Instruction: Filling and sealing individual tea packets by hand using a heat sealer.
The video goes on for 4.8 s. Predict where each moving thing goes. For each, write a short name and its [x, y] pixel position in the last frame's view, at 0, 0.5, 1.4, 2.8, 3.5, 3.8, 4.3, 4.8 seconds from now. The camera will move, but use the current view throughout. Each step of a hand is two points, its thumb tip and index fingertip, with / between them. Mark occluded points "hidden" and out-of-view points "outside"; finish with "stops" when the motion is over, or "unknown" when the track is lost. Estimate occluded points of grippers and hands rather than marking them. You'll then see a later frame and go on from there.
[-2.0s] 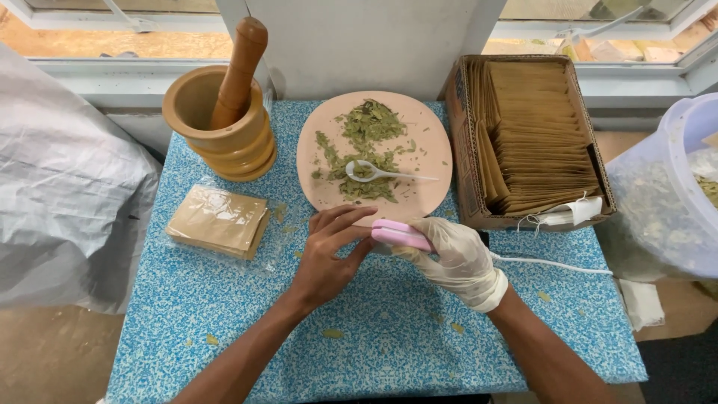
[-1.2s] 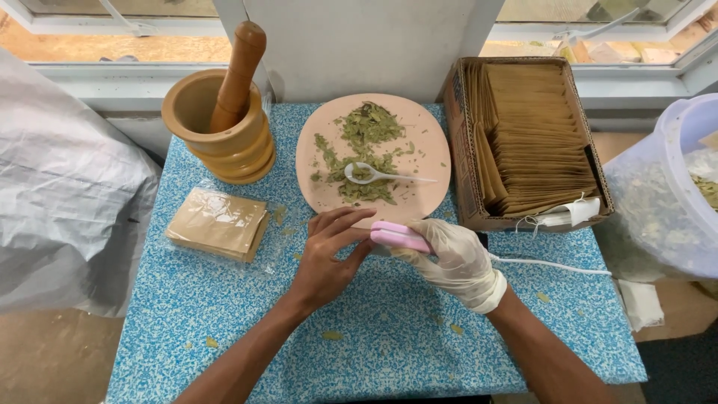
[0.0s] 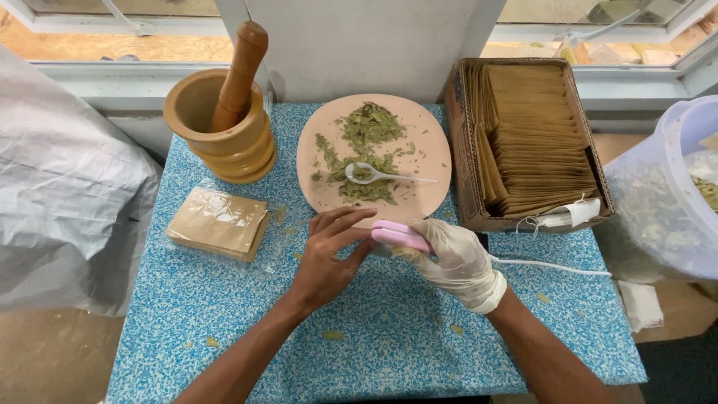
pink heat sealer (flat iron): [424, 240] [423, 241] [423, 242] [566, 288] stops
white tea bag: [383, 248] [381, 249] [381, 249] [383, 234] [370, 220] [366, 222] [362, 231] [352, 230]
left hand: [375, 239]/[381, 234] [375, 240]/[380, 234] [375, 241]/[379, 236] [371, 240]/[371, 231] [356, 226]/[355, 220] [362, 231]/[343, 201] [361, 248]/[368, 233] [356, 237]/[358, 230]
right hand: [389, 250]/[404, 224] [391, 251]/[406, 226] [389, 252]/[405, 226] [464, 288]/[479, 244] [368, 218]/[382, 218] [368, 222]/[378, 228] [353, 234]/[363, 244] [360, 232]/[360, 234]

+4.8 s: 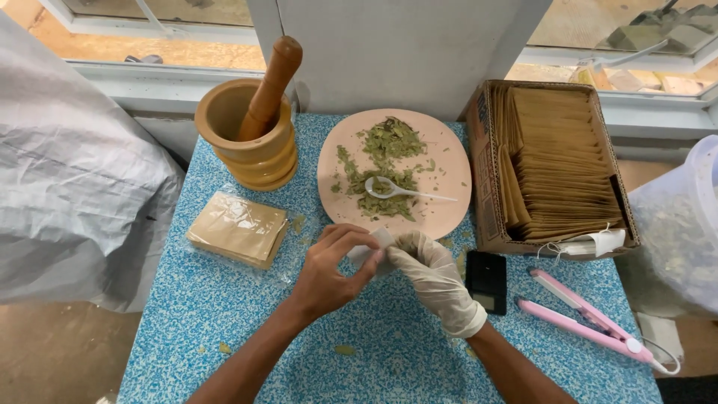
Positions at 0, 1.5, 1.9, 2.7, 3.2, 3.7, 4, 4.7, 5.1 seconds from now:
white tea bag: [372, 247] [272, 194] [280, 197] [383, 250] [370, 253] [387, 256] stops
brown paper envelope: hidden hidden hidden [403, 284] [399, 280] [398, 296] [395, 296] [395, 298] [392, 301]
left hand: [377, 255]/[380, 247] [276, 190]/[270, 187] [285, 195]/[280, 190] [393, 274]/[393, 251] [384, 260]/[383, 254] [389, 267]/[392, 264] [391, 268]/[390, 267] stops
right hand: [381, 249]/[380, 251] [272, 235]/[282, 231] [282, 235]/[293, 228] [419, 255]/[414, 252] [415, 254]/[416, 253] [410, 261]/[406, 260] [409, 260]/[407, 261] [399, 264]/[400, 266] [397, 272]/[400, 272]

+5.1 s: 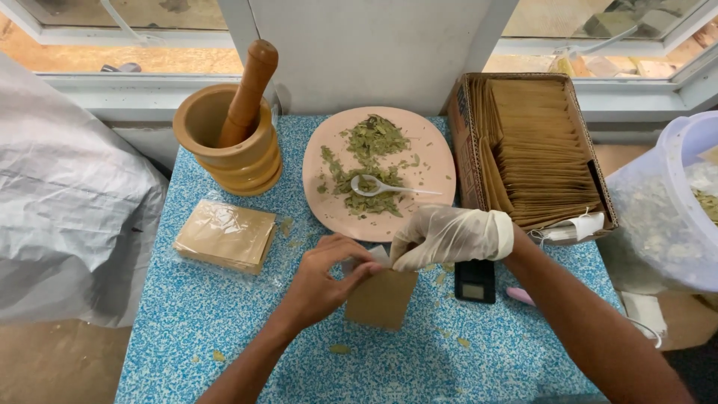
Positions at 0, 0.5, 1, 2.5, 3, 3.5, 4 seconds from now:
white tea bag: [371, 257] [350, 247] [356, 260] [336, 228] [360, 192] [354, 195] [363, 196]
brown paper envelope: [380, 296] [379, 197] [364, 216] [403, 193] [350, 253] [339, 251] [342, 255]
left hand: [376, 269]/[374, 266] [356, 233]/[347, 239] [366, 246]/[359, 244] [347, 233]/[341, 224] [405, 289]/[373, 210] [380, 258]/[377, 214] [375, 266]/[383, 217]
right hand: [384, 268]/[387, 268] [396, 228]/[396, 222] [370, 251]/[369, 239] [423, 215]/[425, 218] [366, 249]/[368, 243] [356, 253]/[362, 242] [367, 253]/[372, 238]

